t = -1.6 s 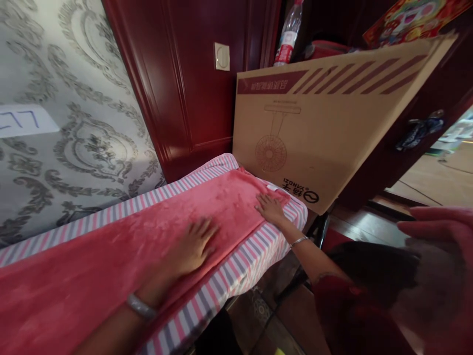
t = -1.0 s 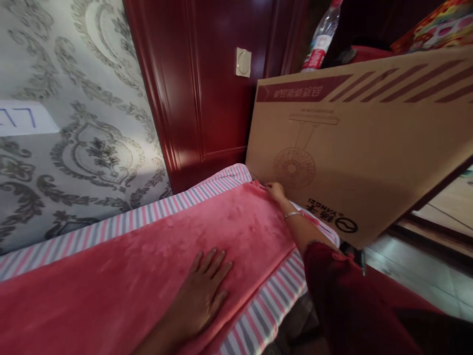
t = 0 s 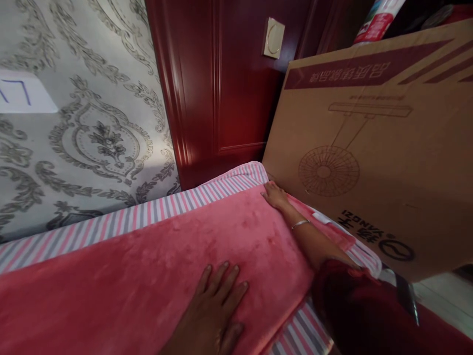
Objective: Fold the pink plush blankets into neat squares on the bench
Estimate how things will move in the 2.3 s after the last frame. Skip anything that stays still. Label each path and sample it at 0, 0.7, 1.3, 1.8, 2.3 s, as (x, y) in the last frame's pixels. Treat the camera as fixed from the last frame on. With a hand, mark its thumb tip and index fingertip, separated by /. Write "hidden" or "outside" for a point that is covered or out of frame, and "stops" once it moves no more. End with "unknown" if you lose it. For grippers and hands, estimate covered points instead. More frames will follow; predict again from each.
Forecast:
pink plush blanket: (152, 278) outside stops
left hand: (240, 322)/(251, 285) (251, 342)/(254, 290) outside outside unknown
right hand: (265, 190)/(264, 185) (269, 209)/(268, 200) (281, 265)/(276, 248) outside outside

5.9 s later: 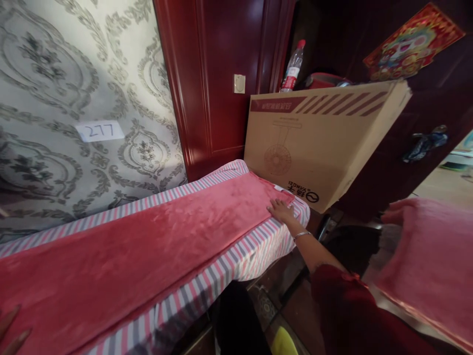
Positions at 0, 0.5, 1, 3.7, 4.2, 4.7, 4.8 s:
pink plush blanket: (137, 251) (137, 251) (137, 251) (98, 261) (129, 260) (157, 258) (165, 253)
right hand: (269, 205)/(271, 200) (273, 202)/(276, 196) (241, 211)/(242, 202) unknown

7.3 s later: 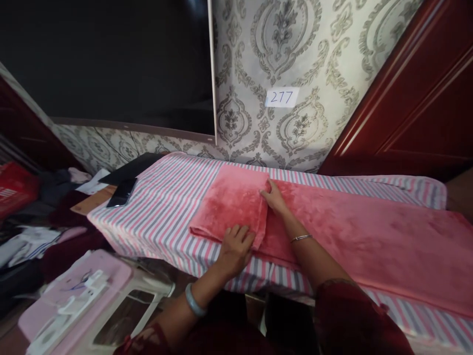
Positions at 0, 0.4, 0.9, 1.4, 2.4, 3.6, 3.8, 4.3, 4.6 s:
pink plush blanket: (318, 227) (324, 229) (327, 228) (317, 224) (315, 224) (329, 229) stops
left hand: (251, 246)/(255, 236) (253, 249)/(259, 239) (255, 250)/(262, 238) (231, 221)/(225, 202) (240, 178)/(236, 171) (236, 173)/(235, 168) (235, 180)/(234, 171) (236, 198)/(234, 186) (235, 205)/(233, 190)
right hand: (261, 191)/(265, 178) (262, 192)/(264, 180) (265, 190)/(266, 181) (239, 205)/(249, 191) (267, 180)/(266, 173) (252, 183)/(259, 177) (245, 190)/(254, 179) (242, 208)/(250, 193) (241, 216)/(250, 199)

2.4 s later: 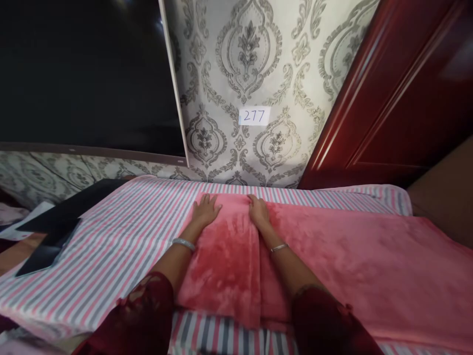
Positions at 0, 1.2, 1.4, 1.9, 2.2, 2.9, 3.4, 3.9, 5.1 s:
pink plush blanket: (310, 258) (326, 264) (326, 264) (326, 264) (326, 264) (326, 264) (326, 264) (344, 272) (347, 279)
left hand: (219, 204)/(215, 196) (215, 200)/(213, 193) (214, 210)/(212, 198) (216, 233)/(213, 216) (214, 246)/(212, 223) (211, 268)/(210, 242) (202, 272)/(205, 249) (206, 290)/(209, 267) (218, 304)/(220, 288)
right hand: (250, 203)/(249, 195) (234, 210)/(241, 201) (226, 221)/(235, 205) (224, 245)/(233, 223) (222, 261)/(233, 233) (224, 285)/(231, 253) (243, 286)/(241, 262) (261, 300)/(259, 271) (263, 300)/(251, 277)

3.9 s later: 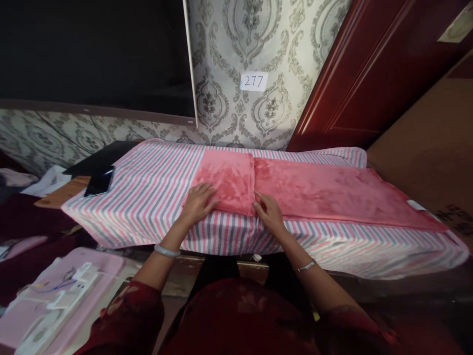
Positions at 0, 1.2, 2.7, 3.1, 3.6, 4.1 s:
left hand: (218, 201)/(218, 191) (226, 206)/(226, 200) (216, 204)/(222, 203) (222, 201)/(226, 187) (224, 211)/(228, 195) (232, 192)/(232, 178)
right hand: (252, 203)/(252, 192) (254, 203)/(246, 194) (253, 207)/(247, 207) (239, 200)/(237, 186) (235, 211)/(234, 195) (236, 160)/(236, 152)

